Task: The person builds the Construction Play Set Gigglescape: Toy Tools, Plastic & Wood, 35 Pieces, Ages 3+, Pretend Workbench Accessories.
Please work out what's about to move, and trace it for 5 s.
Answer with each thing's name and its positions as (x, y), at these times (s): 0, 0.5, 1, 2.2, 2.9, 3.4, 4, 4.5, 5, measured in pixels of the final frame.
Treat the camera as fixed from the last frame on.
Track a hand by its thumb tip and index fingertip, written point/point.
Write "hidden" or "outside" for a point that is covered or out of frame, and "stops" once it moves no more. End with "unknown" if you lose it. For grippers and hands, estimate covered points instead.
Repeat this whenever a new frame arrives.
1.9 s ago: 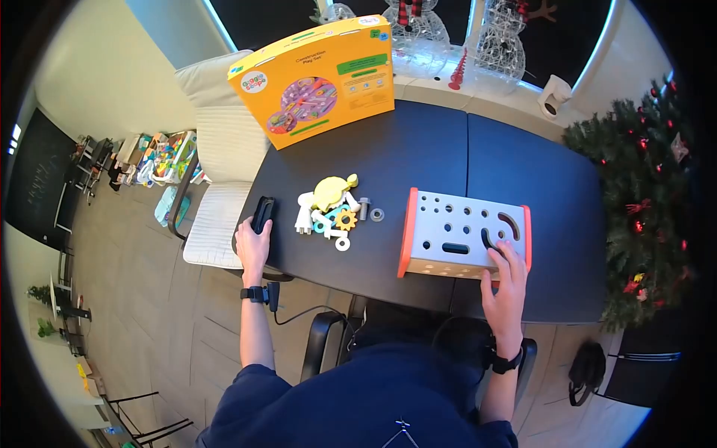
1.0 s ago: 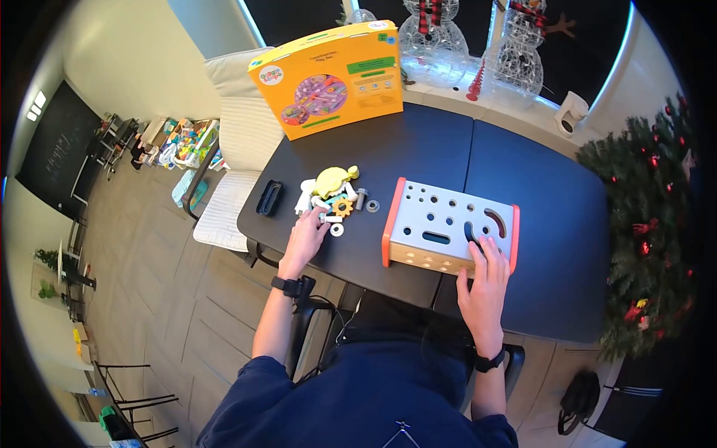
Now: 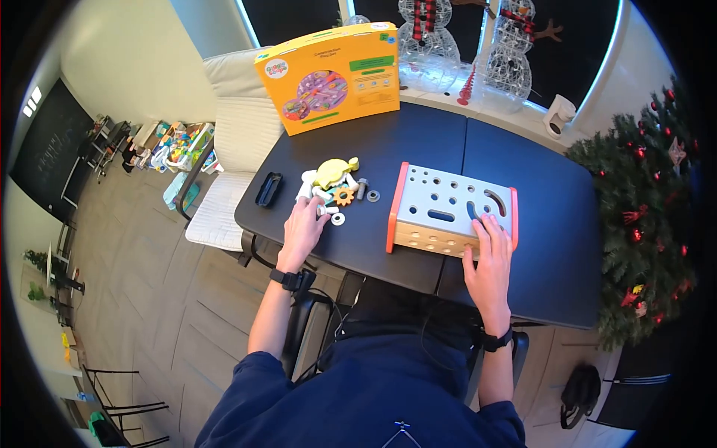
wooden toy toolbox with red ends: (453, 212) (453, 212) (453, 212) (453, 212) (451, 209) (453, 226) (435, 245) stops
gray toy bolt: (362, 188) (363, 183) (371, 161) (467, 254) (464, 243) (499, 249) (457, 268) (454, 270) (450, 270)
left hand: (329, 217)/(321, 202) (363, 189)/(358, 171) (375, 156)/(371, 146) (443, 295)/(453, 279) (436, 293)/(445, 286) (417, 255)/(410, 219) (406, 254)/(411, 229) (402, 226)/(408, 220) (375, 200)/(375, 192)
right hand: (471, 249)/(477, 222) (471, 247)/(477, 222) (471, 248)/(477, 222) (469, 269)/(484, 248) (463, 248)/(482, 225) (497, 248)/(485, 238) (473, 264)/(468, 266) (470, 267)/(463, 270) (468, 273)/(462, 272)

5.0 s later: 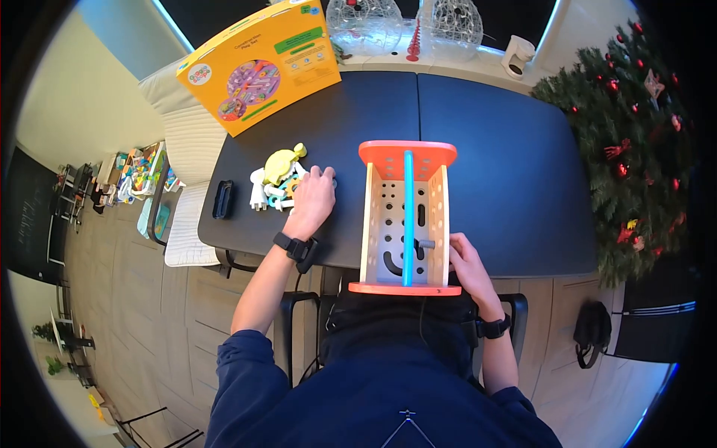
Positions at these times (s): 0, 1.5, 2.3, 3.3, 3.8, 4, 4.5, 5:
gray toy bolt: (426, 243) (442, 246) (448, 246) (448, 245) (447, 244) (446, 245) stops
gray toy nut: (333, 183) (429, 242) stops
left hand: (330, 184)/(329, 176) (425, 242)/(421, 235) (428, 250)/(423, 242) (428, 250)/(427, 238) stops
right hand: (445, 244)/(440, 243) (449, 255)/(451, 241) (454, 254)/(457, 242) (457, 246)/(455, 241) (459, 234)/(455, 232) (454, 246)/(453, 240) (456, 240)/(454, 237) (446, 239)/(444, 248)

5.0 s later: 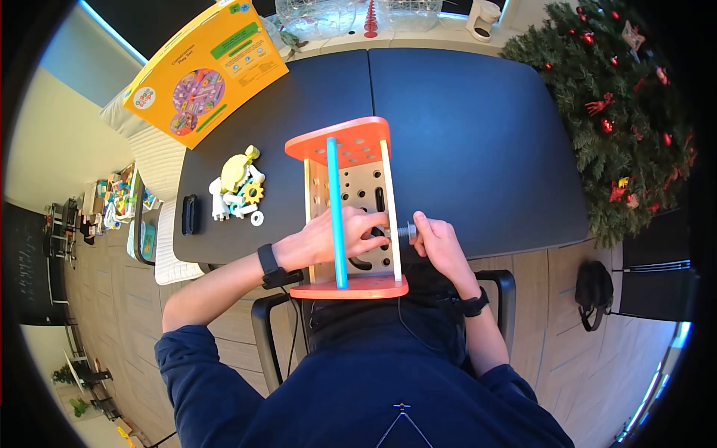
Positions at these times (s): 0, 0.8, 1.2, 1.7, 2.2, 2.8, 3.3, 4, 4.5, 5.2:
right hand: (411, 224)/(412, 233) (415, 226)/(415, 232) (409, 223)/(407, 228) (412, 225)/(408, 227) (410, 236)/(410, 227) (407, 236)/(409, 229) (414, 230)/(414, 235) (405, 224)/(407, 228) (407, 241)/(412, 224) (405, 224)/(404, 241)

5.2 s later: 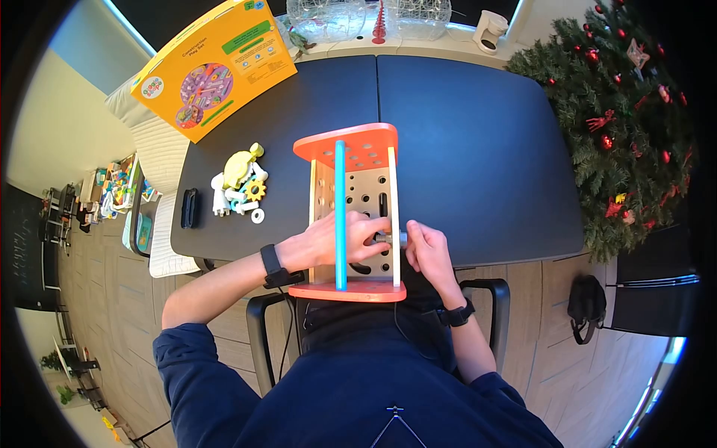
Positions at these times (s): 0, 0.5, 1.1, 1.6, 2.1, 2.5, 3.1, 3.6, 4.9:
wooden toy toolbox with red ends: (351, 213) (351, 213) (355, 214) (355, 214) (353, 211) (343, 210) (361, 166) (364, 167) (366, 170)
gray toy bolt: (403, 237) (403, 236) hidden hidden (403, 236) (400, 229) hidden hidden (393, 200)
left hand: (385, 248)/(388, 230) (385, 248)/(388, 230) (387, 248)/(385, 232) (386, 247)/(387, 229) (386, 246)/(391, 226) (380, 236)/(388, 219) (258, 201)/(264, 196) (261, 177)/(256, 172) (250, 184)/(244, 182)
right hand: (406, 229)/(404, 246) (405, 241)/(409, 230) (408, 227)/(408, 235) (406, 227)/(405, 238) (398, 245)/(399, 224) (386, 247)/(400, 211) (412, 208)/(380, 181) (412, 205)/(384, 193) (398, 259)/(393, 263)

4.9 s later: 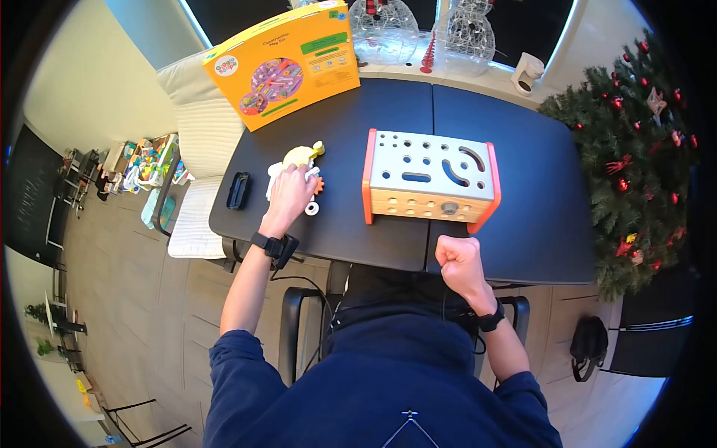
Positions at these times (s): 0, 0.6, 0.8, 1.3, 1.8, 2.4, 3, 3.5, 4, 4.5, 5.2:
orange toy gear: (317, 185) (317, 185) (317, 185) hidden hidden (335, 189) (365, 207) (391, 224) (404, 224) (416, 224) (414, 213)
white toy bolt: hidden hidden hidden hidden hidden (329, 176) (354, 184) (378, 199) (408, 223) (413, 229) (411, 219)
left hand: (312, 177)/(306, 174) (316, 179)/(310, 176) (321, 184)/(315, 175) (325, 190)/(324, 177) (326, 186)/(327, 176) (335, 179)/(329, 170) (359, 180)/(359, 185) (390, 201)/(381, 193) (403, 239)/(418, 221) (403, 237)/(417, 203) (410, 218)/(407, 177)
right hand: (449, 259)/(446, 260) (447, 266)/(437, 263) (444, 266)/(436, 264) (444, 243)/(433, 243) (457, 253)/(436, 245) (430, 245)/(420, 266) (366, 228)/(373, 197) (388, 232)/(387, 203) (414, 224)/(406, 203) (414, 231)/(410, 215) (419, 217)/(412, 204)

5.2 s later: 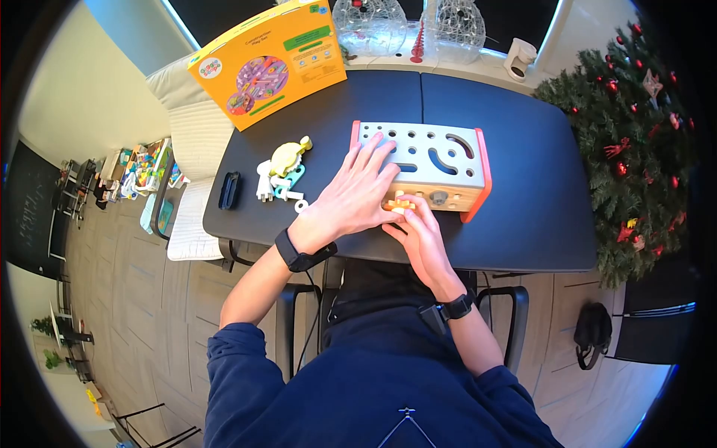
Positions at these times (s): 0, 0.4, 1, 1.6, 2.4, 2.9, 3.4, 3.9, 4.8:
wooden toy toolbox with red ends: (420, 168) (421, 168) (420, 167) (423, 168) (423, 167) (415, 168) (420, 167) (430, 166) (414, 192)
gray toy bolt: (438, 198) (438, 198) (438, 198) (438, 198) (438, 198) (438, 198) (438, 198) (438, 198) (420, 158)
orange toy gear: (401, 205) (400, 200) (401, 198) (404, 201) (411, 200) (411, 200) (411, 200) (411, 200) (386, 149)
white toy bolt: (399, 211) (400, 204) (401, 204) (405, 205) (416, 205) (416, 205) (416, 205) (416, 205) (386, 146)
white toy bolt: (292, 196) (292, 196) (292, 196) (292, 196) (293, 197) (311, 173) (355, 150) (361, 149) (345, 205)
left hand: (398, 210)/(393, 168) (401, 206)/(390, 171) (403, 206)/(392, 171) (406, 207)/(397, 173) (281, 193)/(286, 181) (309, 183)/(299, 170) (355, 158)/(348, 141) (355, 124)/(366, 120) (340, 176)/(368, 205)
right hand: (407, 209)/(399, 196) (413, 207)/(405, 190) (416, 207)/(407, 189) (415, 214)/(416, 193) (425, 187)/(426, 160) (422, 194)/(422, 165) (476, 201)/(479, 173) (472, 213)/(477, 202) (482, 168)/(482, 150)

